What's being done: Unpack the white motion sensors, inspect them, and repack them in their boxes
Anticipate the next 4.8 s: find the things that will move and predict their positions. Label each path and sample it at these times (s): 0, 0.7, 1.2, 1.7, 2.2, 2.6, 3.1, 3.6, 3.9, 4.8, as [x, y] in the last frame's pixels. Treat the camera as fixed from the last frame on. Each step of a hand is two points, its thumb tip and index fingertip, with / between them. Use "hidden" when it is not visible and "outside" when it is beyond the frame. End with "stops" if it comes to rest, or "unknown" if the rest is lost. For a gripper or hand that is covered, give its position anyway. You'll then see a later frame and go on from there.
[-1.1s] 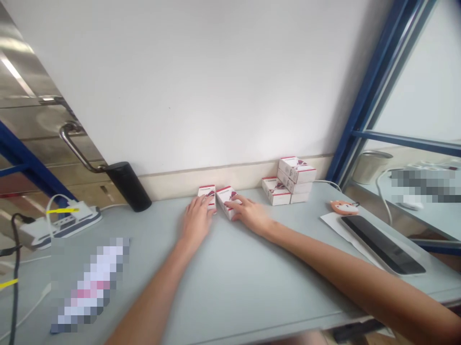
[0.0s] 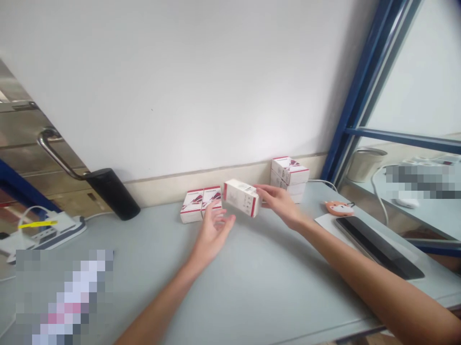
white and red sensor box: [241, 197] [241, 222] [251, 231] [231, 221] [239, 219] [236, 221] [246, 226] stops
white motion sensor: hidden hidden hidden [235, 214] [244, 209] [270, 177] [268, 177] [240, 210] [239, 216] [229, 212]
clear plastic bag: hidden hidden hidden [237, 214] [247, 207] [271, 178] [269, 178] [243, 208] [242, 212] [268, 171]
left hand: [229, 214]/[222, 202] [242, 234]/[228, 199] [247, 243]/[254, 226] [237, 229]/[228, 224] [237, 229]/[237, 213] [232, 215]/[223, 192] [235, 223]/[233, 211] [237, 215]/[231, 201] [231, 210]/[240, 204] [220, 207]/[232, 201]
right hand: [257, 191]/[250, 190] [247, 207]/[249, 210] [248, 201]/[246, 201] [252, 207]/[250, 207] [254, 198]/[255, 201] [289, 166]/[286, 172] [288, 167]/[286, 175] [259, 189]/[258, 189] [254, 193]/[253, 202] [290, 170]/[286, 169]

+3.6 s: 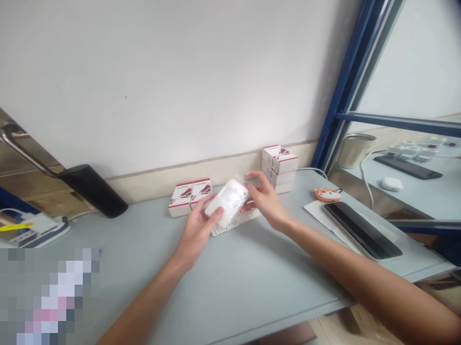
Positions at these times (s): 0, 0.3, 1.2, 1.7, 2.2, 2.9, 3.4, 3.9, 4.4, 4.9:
white motion sensor: [227, 202] [225, 209] [215, 205] [219, 210] [224, 207] [235, 225] [229, 224] [222, 221] [203, 206] [203, 203]
clear plastic bag: [228, 200] [226, 205] [253, 161] hidden hidden [224, 194] stops
left hand: [222, 208]/[218, 194] [216, 203]/[227, 196] [205, 200]/[218, 194] [211, 201]/[220, 193] [213, 205]/[224, 194] [221, 221]/[237, 205] [219, 219]/[230, 208] [213, 218]/[229, 203] [193, 202]/[209, 192] [195, 198]/[207, 188]
right hand: [245, 180]/[245, 180] [239, 185]/[239, 194] [276, 159]/[272, 159] [241, 183]/[231, 187] [240, 183]/[243, 200] [311, 133]/[304, 142] [298, 148]/[296, 161] [249, 191]/[238, 197] [239, 192]/[230, 178] [235, 196]/[231, 184]

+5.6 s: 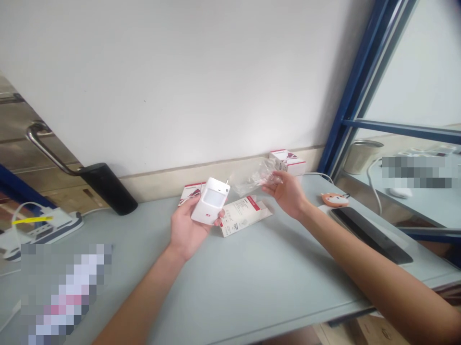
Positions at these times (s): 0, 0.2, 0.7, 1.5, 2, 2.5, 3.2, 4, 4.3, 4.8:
white motion sensor: [211, 201] [218, 206] [220, 208] [235, 199] [232, 196] [229, 201] [218, 200] [223, 202] [233, 205] [235, 195]
clear plastic bag: [254, 176] [253, 178] [250, 181] [245, 180] [233, 189] [230, 196] [221, 200] [226, 202] [232, 209] [234, 196]
left hand: [204, 195]/[217, 187] [210, 198]/[224, 193] [212, 201]/[226, 196] [224, 201]/[227, 194] [231, 214]/[227, 198] [236, 215]/[228, 203] [220, 196]/[220, 187] [225, 208]/[218, 198] [223, 199]/[226, 197] [222, 199]/[223, 210]
right hand: [272, 173]/[273, 174] [273, 175]/[275, 174] [269, 175]/[268, 175] [237, 201]/[237, 194] [237, 215]/[234, 207] unknown

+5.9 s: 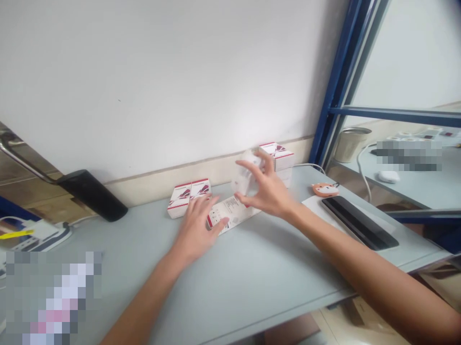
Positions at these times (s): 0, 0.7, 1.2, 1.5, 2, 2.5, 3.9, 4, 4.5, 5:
white and red sensor box: [230, 214] [217, 201] [211, 196] [214, 196] [223, 210] [219, 213] [218, 220] [218, 220] [203, 206] [184, 197]
white motion sensor: [247, 175] [243, 179] [235, 177] hidden hidden hidden hidden hidden hidden hidden
clear plastic bag: [247, 173] [244, 178] [238, 175] hidden hidden hidden hidden hidden hidden hidden
left hand: [223, 215]/[221, 200] [215, 215]/[209, 199] [212, 212]/[200, 197] [216, 214]/[201, 196] [224, 217]/[206, 189] [226, 221]/[216, 209] [222, 218]/[206, 198] [221, 216]/[213, 199] [188, 195]/[190, 194] [164, 198]/[170, 196]
right hand: [239, 197]/[236, 166] [238, 187]/[242, 165] [239, 185]/[239, 170] [233, 200]/[225, 184] [243, 211]/[218, 214] [246, 200]/[230, 202] [229, 204]/[224, 201] [228, 206]/[224, 203] [219, 229]/[215, 192] [192, 214]/[182, 202]

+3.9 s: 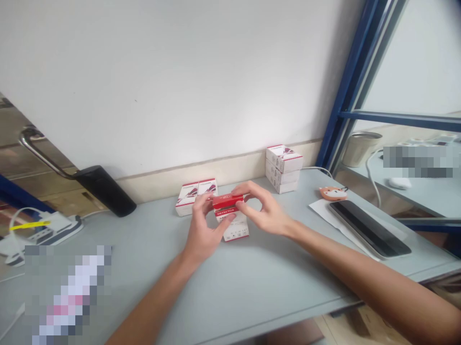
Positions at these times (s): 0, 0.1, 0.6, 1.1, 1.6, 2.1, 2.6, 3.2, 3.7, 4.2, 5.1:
white and red sensor box: [231, 217] [231, 217] [215, 204] [194, 194] [180, 191] stops
white and red sensor box: [284, 158] [284, 158] [284, 158] [284, 158] [284, 158] [281, 159] [217, 199] [234, 210] [241, 219] [233, 214] [227, 212]
left hand: [231, 216]/[217, 196] [230, 214]/[223, 198] [198, 193]/[198, 192] [173, 196]/[178, 193] [177, 196]/[173, 190] [187, 199]/[181, 189] [227, 209]/[201, 184] [236, 221]/[223, 193] [241, 229]/[243, 220] [238, 225]/[238, 209] [237, 222]/[218, 206]
right hand: [239, 203]/[234, 199] [238, 204]/[234, 201] [228, 227]/[224, 191] [200, 212]/[191, 200] [206, 200]/[194, 188] [280, 162]/[285, 153] [236, 214]/[232, 195] [237, 221]/[237, 200] [247, 193]/[242, 188] [250, 212]/[246, 211] [256, 186]/[255, 186]

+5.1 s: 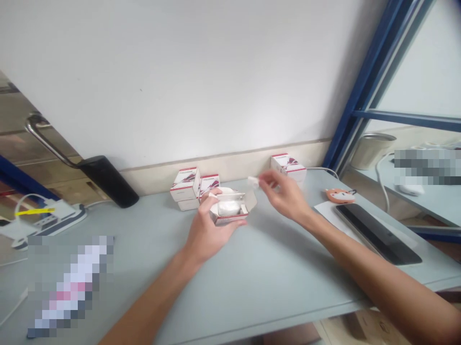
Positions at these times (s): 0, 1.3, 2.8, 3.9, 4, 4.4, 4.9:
white and red sensor box: [230, 209] [229, 208] [209, 207] [200, 211] stops
white motion sensor: [228, 206] [228, 204] [248, 195] [253, 206] [253, 206] [255, 216] [242, 218]
clear plastic bag: [228, 205] [228, 203] [248, 196] [255, 201] [254, 201] [266, 187] [259, 184]
small white accessory packet: [253, 182] [255, 204] hidden hidden hidden hidden [257, 205]
left hand: [239, 220]/[222, 202] [236, 217]/[226, 200] [210, 214]/[225, 189] [250, 220]/[255, 211] [250, 221]/[255, 212] [254, 227]/[257, 216] [239, 217]/[251, 212]
right hand: [261, 184]/[260, 184] [259, 195]/[255, 191] [266, 177]/[267, 183] [264, 174]/[265, 179] [264, 174]/[265, 178] [284, 157]/[285, 161] [268, 178]/[267, 172]

